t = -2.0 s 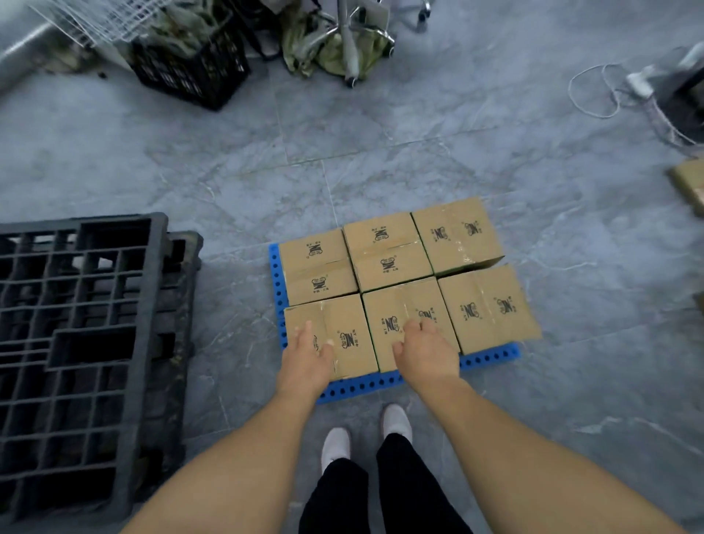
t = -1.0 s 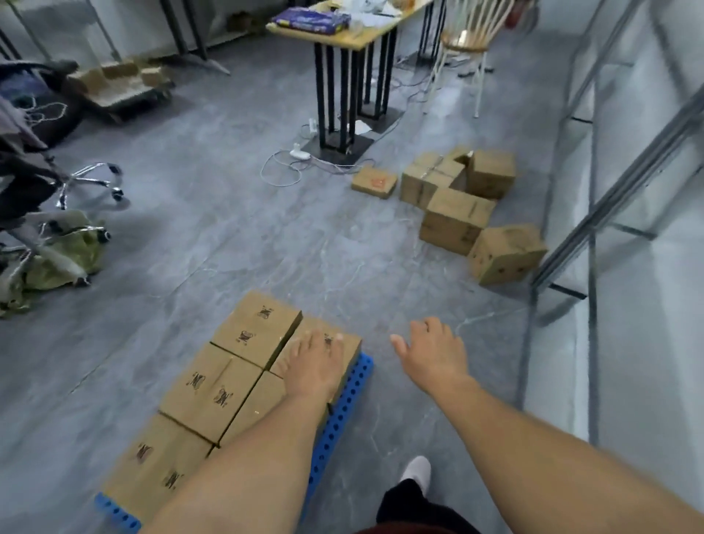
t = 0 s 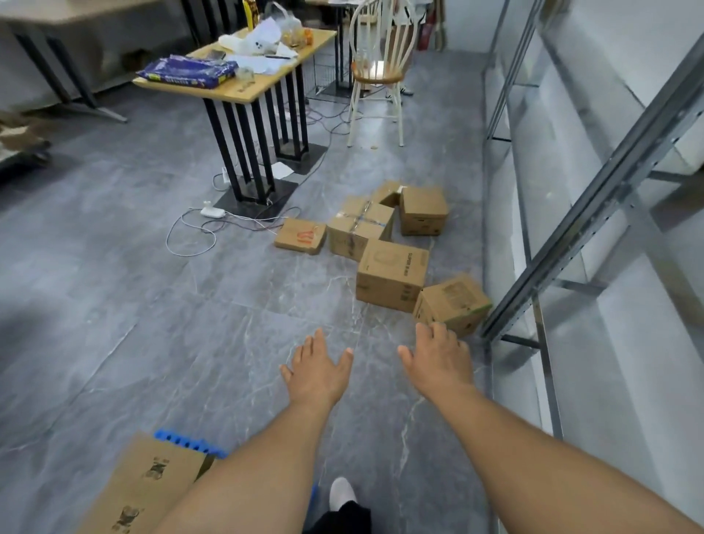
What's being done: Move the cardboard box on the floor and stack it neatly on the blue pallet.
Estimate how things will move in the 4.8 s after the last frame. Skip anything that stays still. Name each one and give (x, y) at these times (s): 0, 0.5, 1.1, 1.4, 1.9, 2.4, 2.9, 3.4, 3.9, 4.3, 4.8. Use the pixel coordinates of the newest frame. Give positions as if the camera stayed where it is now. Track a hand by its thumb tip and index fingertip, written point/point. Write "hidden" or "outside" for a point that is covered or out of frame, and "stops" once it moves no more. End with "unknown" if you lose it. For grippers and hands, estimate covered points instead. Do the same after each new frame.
left hand: (346, 346)/(314, 327) (357, 261)/(336, 253) (366, 187)/(351, 180) (355, 173)/(338, 172) (325, 143)/(313, 139) (324, 132)/(316, 129) (365, 122)/(359, 120) (406, 131)/(401, 129) (410, 149)/(411, 145) (407, 178)/(410, 172) (409, 196)/(408, 190)
right hand: (401, 341)/(418, 328) (403, 261)/(417, 265) (408, 189)/(417, 196) (392, 175)/(404, 185) (357, 148)/(368, 156) (346, 138)/(357, 144) (382, 132)/(391, 140) (420, 140)/(428, 148) (417, 156)/(424, 164) (413, 189)/(418, 197) (412, 211)/(415, 219)

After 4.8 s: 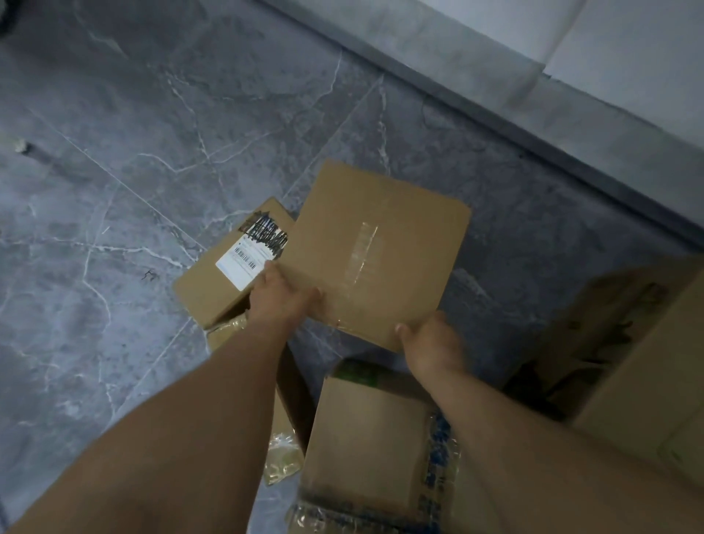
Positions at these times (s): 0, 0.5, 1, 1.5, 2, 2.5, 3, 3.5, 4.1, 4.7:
plain brown cardboard box: (375, 253) (414, 200) hidden hidden hidden hidden hidden hidden hidden hidden
left hand: (319, 289)/(276, 267) (340, 297)/(256, 259) unknown
right hand: (401, 321)/(429, 320) (537, 303)/(565, 284) unknown

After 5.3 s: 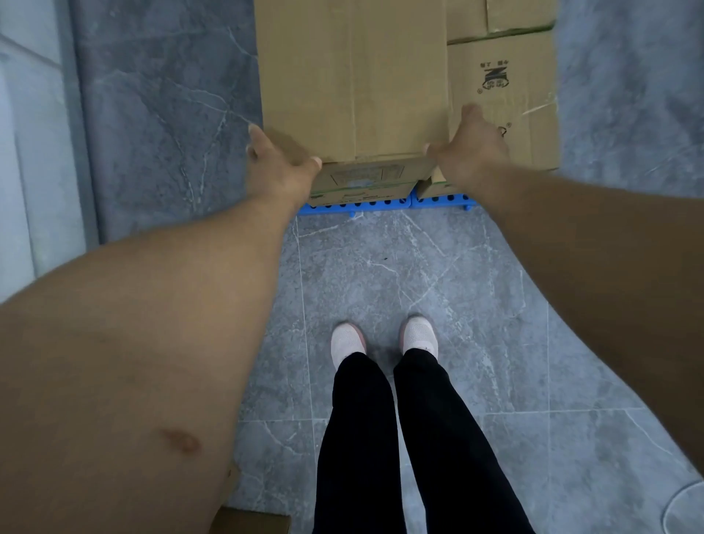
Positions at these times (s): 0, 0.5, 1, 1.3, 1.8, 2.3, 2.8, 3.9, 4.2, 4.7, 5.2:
cardboard box with green stripe and black logos: (230, 481) (230, 481) (230, 481) (230, 481) (230, 481) (230, 481) (230, 481) (230, 481) (230, 481) (190, 491) (201, 486)
left hand: (315, 155)/(247, 125) (309, 225)/(224, 191) outside/(68, 514) outside outside outside outside outside outside outside outside
right hand: (432, 140)/(459, 114) (426, 206)/(447, 157) (279, 489)/(298, 358) outside outside outside outside outside outside (156, 519)/(173, 502) (131, 514)/(167, 485)

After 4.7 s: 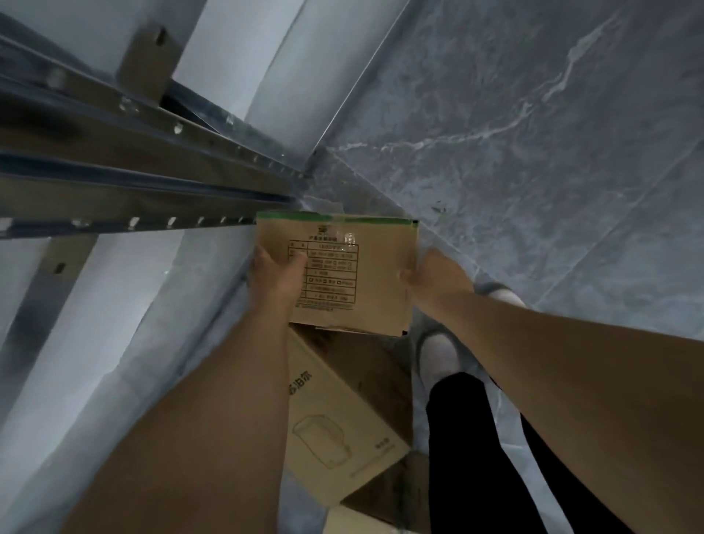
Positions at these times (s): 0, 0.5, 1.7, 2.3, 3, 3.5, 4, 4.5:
cardboard box with green stripe and black logos: (339, 273) (386, 277) hidden hidden hidden hidden hidden hidden
left hand: (300, 252)/(259, 239) (308, 235)/(298, 253) unknown
right hand: (404, 265)/(418, 264) (450, 228)/(479, 235) unknown

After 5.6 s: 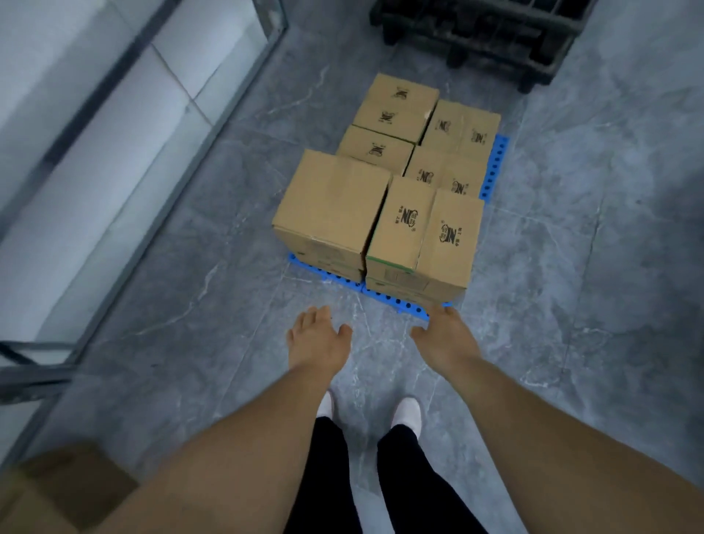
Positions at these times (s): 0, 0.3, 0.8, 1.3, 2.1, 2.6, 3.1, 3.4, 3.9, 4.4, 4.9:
left hand: (342, 319)/(321, 300) (289, 354)/(267, 343) (88, 530)/(59, 527) outside outside outside outside outside outside outside outside
right hand: (416, 322)/(424, 300) (360, 330)/(374, 308) (143, 448)/(185, 401) outside outside outside outside outside outside outside (59, 523)/(76, 510)

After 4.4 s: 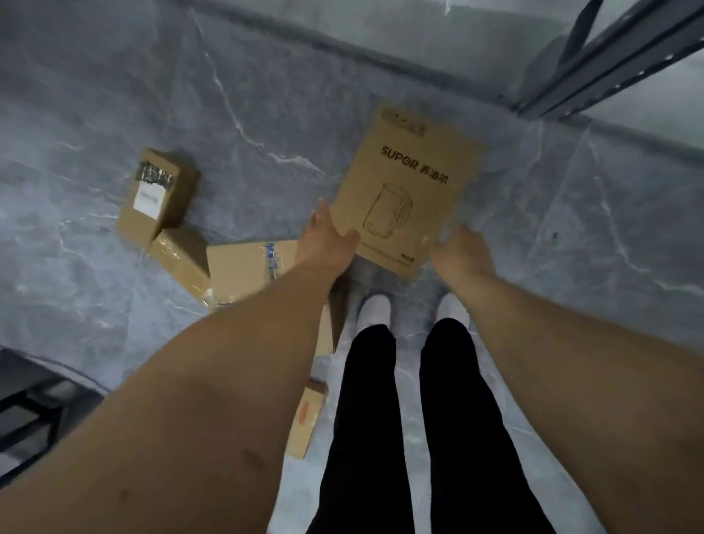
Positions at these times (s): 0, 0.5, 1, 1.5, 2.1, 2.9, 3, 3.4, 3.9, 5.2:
SUPOR kettle cardboard box: (405, 189) (407, 194) (447, 200) (652, 267) outside hidden hidden outside outside outside
left hand: (353, 228)/(321, 198) (349, 220)/(335, 205) (383, 236)/(371, 207) (547, 312)/(547, 244) outside unknown
right hand: (427, 234)/(446, 235) (417, 241)/(424, 247) (480, 262)/(489, 256) (689, 421)/(676, 405) outside outside outside outside outside outside

